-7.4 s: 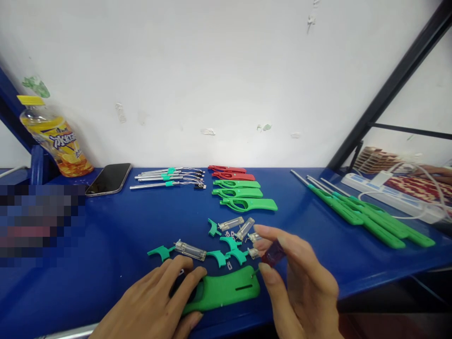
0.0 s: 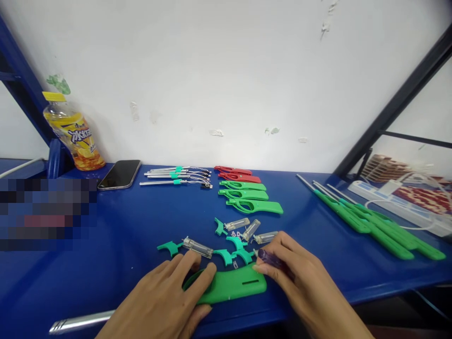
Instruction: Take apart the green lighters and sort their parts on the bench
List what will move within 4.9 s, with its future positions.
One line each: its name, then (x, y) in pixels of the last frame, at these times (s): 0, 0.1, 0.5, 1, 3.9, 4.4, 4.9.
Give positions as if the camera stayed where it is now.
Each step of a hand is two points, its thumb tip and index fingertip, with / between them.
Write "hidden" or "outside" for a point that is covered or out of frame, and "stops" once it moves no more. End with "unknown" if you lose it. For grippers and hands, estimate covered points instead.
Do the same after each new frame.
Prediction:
small purple screwdriver: (270, 259) (270, 259) (293, 256) (270, 266) (299, 298) (284, 294) (283, 294)
metal lighter nozzle tube: hidden hidden hidden hidden (116, 308) (109, 314) (110, 312)
right hand: (259, 259)/(263, 275) (259, 259)/(262, 275) (269, 251)/(268, 261) (254, 266)/(256, 269) (267, 302)/(254, 285) (259, 303)/(248, 275) (257, 308)/(247, 279)

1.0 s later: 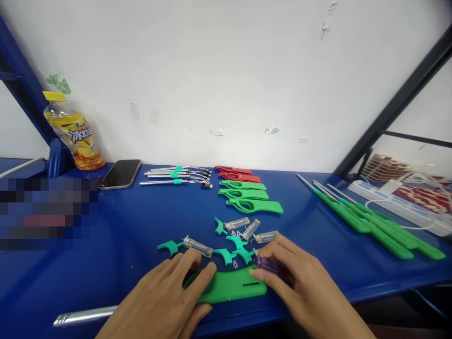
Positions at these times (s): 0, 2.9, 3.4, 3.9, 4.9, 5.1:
small purple screwdriver: (270, 266) (299, 297) (284, 293) (283, 293) (347, 247) (322, 274)
green lighter shell half with slot: hidden (250, 309) hidden hidden (251, 292) (251, 291)
green lighter shell cover half: hidden (253, 293) (249, 292) (248, 292) (307, 234) (313, 236)
metal lighter nozzle tube: hidden (116, 307) (109, 313) (109, 311) (119, 311) (121, 309)
right hand: (254, 265)/(256, 268) (266, 301)/(253, 284) (259, 302)/(247, 274) (257, 307)/(247, 278) (316, 238)/(315, 231) (291, 265)/(285, 253)

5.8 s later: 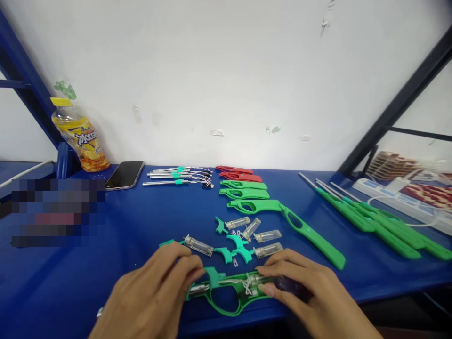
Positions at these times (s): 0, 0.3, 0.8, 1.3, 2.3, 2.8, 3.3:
small purple screwdriver: (288, 284) (288, 282) (285, 283) (284, 288) (287, 306) (283, 318) (292, 307)
metal lighter nozzle tube: (101, 313) (171, 293) (180, 289) (122, 308) (125, 309) (122, 310) (118, 311)
teal lighter trigger: (213, 277) (193, 261) (197, 258) stops
clear lighter fuel tank: (263, 280) (263, 280) (263, 279) (262, 278) (257, 278) (255, 286) (259, 278)
left hand: (190, 271)/(200, 272) (180, 250)/(181, 256) (186, 255)/(186, 256) (205, 284)/(224, 271) (206, 290)/(239, 271) unknown
right hand: (261, 285)/(254, 279) (258, 284)/(256, 279) (259, 284)/(254, 279) (265, 280)/(251, 280) (265, 281)/(251, 274) (265, 287)/(243, 283) (263, 282)/(252, 275)

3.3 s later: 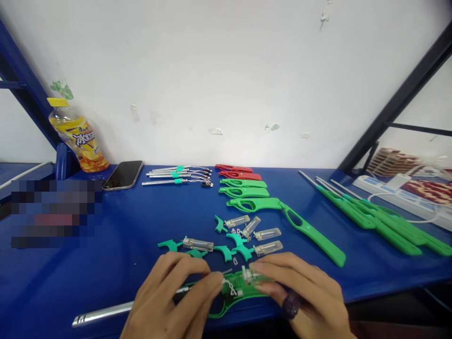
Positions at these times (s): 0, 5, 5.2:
small purple screwdriver: (291, 304) (368, 268) (327, 303)
green lighter shell half with slot: (239, 290) (233, 290) (230, 297)
green lighter shell cover half: (313, 234) (315, 231) (268, 271)
metal lighter nozzle tube: (117, 311) (166, 191) (166, 191)
clear lighter fuel tank: (258, 276) (299, 241) (299, 241)
left hand: (200, 278)/(220, 280) (178, 279)/(200, 272) (168, 278)/(193, 267)
right hand: (262, 279)/(251, 273) (337, 253)/(327, 235) (302, 284)/(279, 268)

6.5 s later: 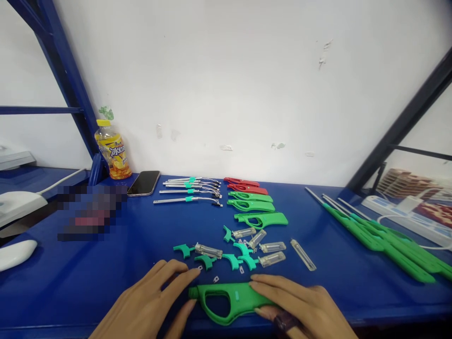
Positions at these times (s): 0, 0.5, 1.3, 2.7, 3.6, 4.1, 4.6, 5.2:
small purple screwdriver: (285, 322) (289, 323) (291, 323) hidden (286, 221) (286, 219) (288, 219) (278, 215)
green lighter shell cover half: (237, 299) (238, 299) (240, 300) (284, 196) stops
left hand: (192, 302)/(199, 268) (199, 293)/(208, 282) (195, 287)/(206, 285) (196, 272)/(206, 260) (197, 271)/(208, 262) (197, 272)/(209, 264) stops
right hand: (271, 298)/(248, 290) (269, 302)/(250, 291) (266, 308)/(248, 286) (291, 201)/(295, 197) (279, 221)/(268, 215) (276, 218)/(266, 214) (274, 220)/(270, 214) (265, 218)/(264, 210)

